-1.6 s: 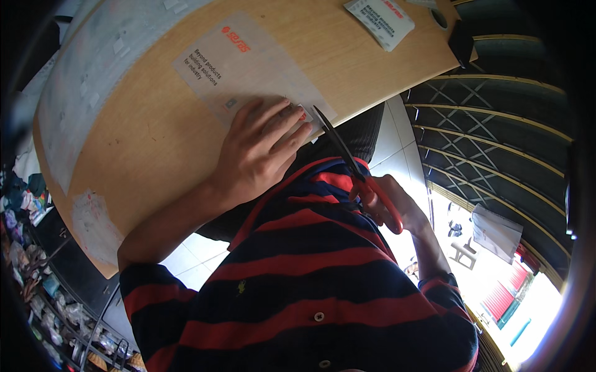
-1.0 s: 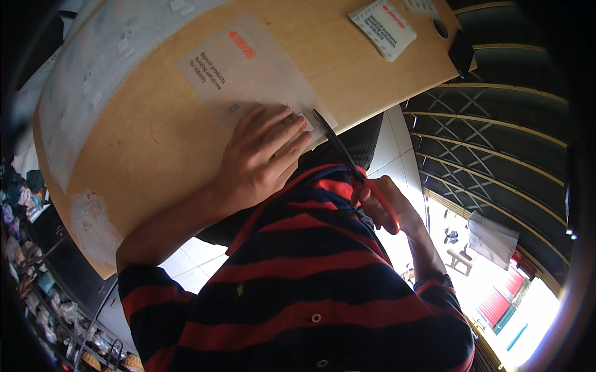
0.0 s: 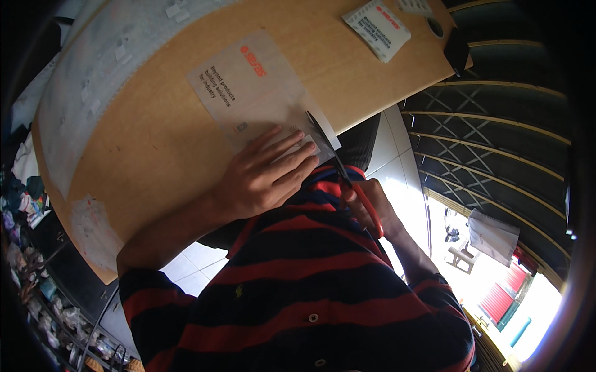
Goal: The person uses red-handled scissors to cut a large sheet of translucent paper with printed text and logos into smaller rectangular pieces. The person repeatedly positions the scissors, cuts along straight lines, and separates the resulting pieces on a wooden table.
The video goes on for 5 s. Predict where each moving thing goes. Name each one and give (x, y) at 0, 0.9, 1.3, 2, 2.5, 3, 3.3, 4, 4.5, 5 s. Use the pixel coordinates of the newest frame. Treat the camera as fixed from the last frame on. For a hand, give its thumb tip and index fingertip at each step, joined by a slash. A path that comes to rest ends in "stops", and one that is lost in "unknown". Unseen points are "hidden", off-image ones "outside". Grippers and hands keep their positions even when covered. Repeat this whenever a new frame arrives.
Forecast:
red-handled scissors: (346, 179) (344, 169) (340, 159) (331, 145) (328, 136) (322, 122) (316, 110) (286, 37) (314, 35) (318, 19)
small translucent printed sheet: (262, 106) (266, 119) (266, 119) (259, 124) (262, 127) (264, 123) (264, 122) (256, 109) (248, 100) (249, 97)
thin translucent paper strip: hidden hidden hidden hidden hidden hidden hidden hidden (295, 69) (305, 53)
left hand: (299, 177)/(308, 162) (299, 182)/(314, 176) (298, 182)/(316, 173) (304, 185)/(319, 172) (306, 192)/(320, 178) (309, 196)/(318, 178) (310, 195)/(319, 174) (308, 170)/(312, 147) (308, 165)/(305, 135) (306, 164)/(306, 137)
right hand: (346, 192)/(349, 209) (344, 177)/(347, 205) (340, 164)/(340, 197) (332, 143)/(337, 187) (328, 132)/(346, 178) (326, 110)/(349, 164) (321, 88)/(341, 149) (291, 29)/(312, 85) (314, 60)/(325, 47) (319, 26)/(325, 16)

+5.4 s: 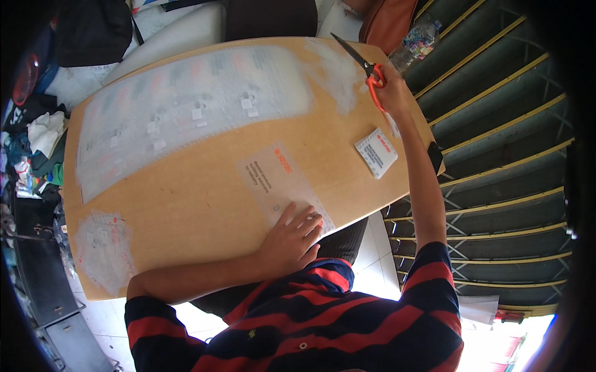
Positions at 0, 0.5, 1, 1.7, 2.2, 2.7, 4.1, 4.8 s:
red-handled scissors: (370, 71) (372, 102) (357, 268) (345, 266) (355, 271) (356, 274) (347, 266) (343, 253)
small translucent printed sheet: (283, 190) (283, 190) (286, 199) (306, 198) (309, 207) (304, 192) stops
left hand: (315, 247)/(319, 227) (315, 244)/(319, 226) (293, 200)/(296, 181) (302, 230)/(305, 199) (302, 240)/(307, 213) (302, 230)/(302, 213) (302, 232)/(307, 210) (300, 233)/(308, 224)
right hand: (365, 79)/(375, 76) (365, 116)/(370, 122) (368, 281)/(348, 281) (352, 274)/(343, 294) (362, 283)/(358, 297) (367, 282)/(352, 293) (365, 278)/(344, 284) (348, 262)/(342, 276)

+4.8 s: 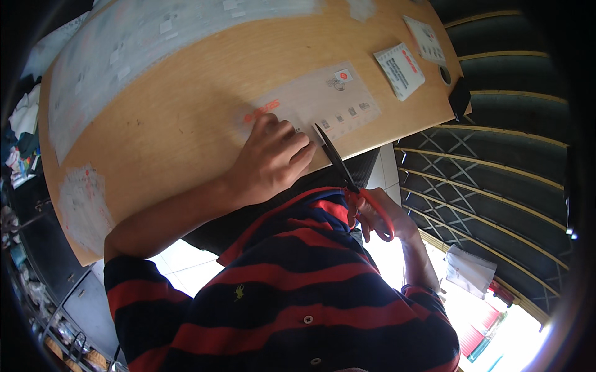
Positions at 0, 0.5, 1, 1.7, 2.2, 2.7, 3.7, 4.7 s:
red-handled scissors: (353, 186) (348, 187) (345, 189) (344, 185) (339, 170) (339, 166) (335, 164) (397, 140)
small translucent printed sheet: (307, 112) (307, 110) (307, 110) (311, 121) (311, 113) (310, 112) (286, 133) (286, 117)
translucent cut piece with icons: hidden hidden hidden hidden hidden hidden (345, 118) (347, 131)
left hand: (300, 158)/(310, 148) (297, 158)/(311, 145) (300, 158)/(308, 148) (303, 169)/(308, 164) (309, 171)/(314, 159) (296, 157)/(305, 148) (305, 174)/(312, 167) (317, 159)/(323, 146)
right hand: (358, 201)/(349, 214) (352, 198)/(348, 221) (346, 200)/(350, 230) (344, 191)/(350, 227) (340, 177)/(348, 213) (340, 173)/(350, 210) (338, 166)/(348, 208) (423, 152)/(381, 179)

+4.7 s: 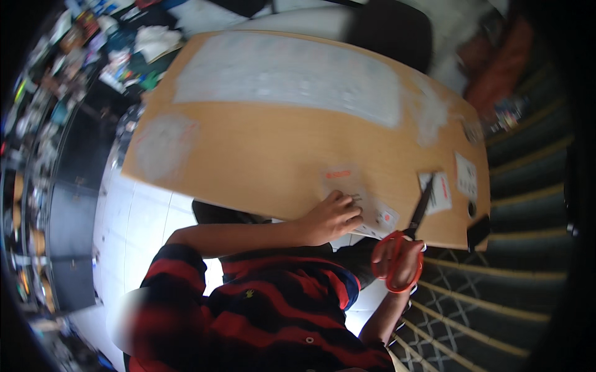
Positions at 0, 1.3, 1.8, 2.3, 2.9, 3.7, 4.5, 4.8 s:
red-handled scissors: (410, 232) (355, 140) (362, 135) (385, 120) (409, 113) (409, 113) (407, 112) (400, 113)
long translucent printed sheet: (289, 76) (289, 76) (289, 76) (289, 76) (303, 76) (310, 73) (315, 78) (320, 75)
left hand: (348, 231)/(357, 222) (139, 100)/(129, 88) (101, 38)/outside (355, 30)/(364, 27) (339, 101)/(339, 88) (348, 92)/(348, 88) (353, 70)/(354, 65) (362, 77)/(362, 73)
right hand: (425, 244)/(387, 259) (365, 136)/(364, 168) (369, 130)/(366, 164) (393, 120)/(379, 149) (398, 114)/(400, 143) (399, 114)/(401, 143) (397, 116)/(404, 118) (393, 119)/(400, 120)

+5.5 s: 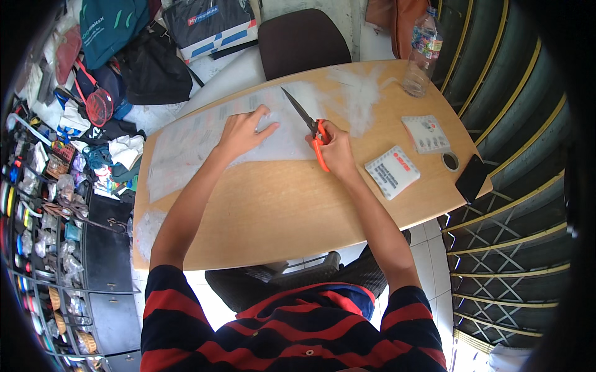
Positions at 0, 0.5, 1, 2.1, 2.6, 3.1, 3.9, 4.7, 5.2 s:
red-handled scissors: (315, 127) (313, 125) (323, 119) (445, 109) (379, 141) (353, 123) (341, 134) (328, 138) (329, 140)
long translucent printed sheet: (235, 138) (235, 139) (249, 141) (203, 137) (231, 200) (236, 188) (223, 196) (242, 210) (241, 214)
left hand: (277, 126)/(266, 113) (283, 127)/(274, 114) (237, 142)/(230, 123) (97, 160)/(84, 164) (146, 185)/(139, 188) (166, 172)/(158, 175) (156, 174)/(155, 172) (207, 198)/(203, 182) (292, 143)/(289, 137)
right hand: (309, 140)/(312, 132) (304, 140)/(308, 132) (314, 131)/(317, 127) (407, 114)/(419, 114) (366, 156)/(372, 152) (345, 135)/(352, 134) (344, 142)/(347, 137) (329, 144)/(332, 135) (320, 158)/(329, 152)

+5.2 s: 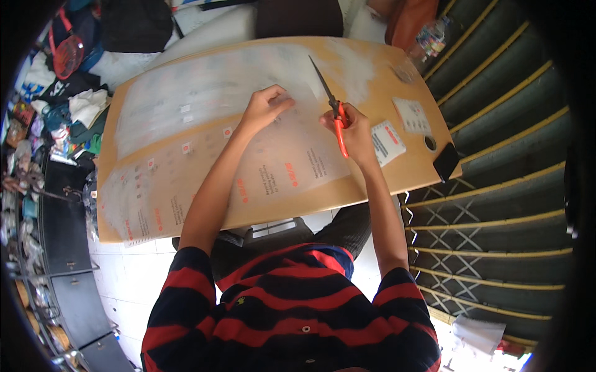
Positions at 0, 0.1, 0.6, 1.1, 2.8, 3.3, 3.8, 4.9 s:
red-handled scissors: (334, 105) (356, 131) (362, 244) (356, 232) (353, 214) (353, 206) (353, 197) (349, 187)
long translucent printed sheet: (228, 172) (230, 174) (235, 172) (246, 172) (249, 171) (246, 170) stops
right hand: (324, 120)/(332, 116) (339, 153)/(348, 150) (358, 251)/(357, 263) (348, 240)/(355, 251) (346, 220)/(357, 238) (347, 213)/(360, 233) (348, 210)/(358, 228) (345, 193)/(354, 207)

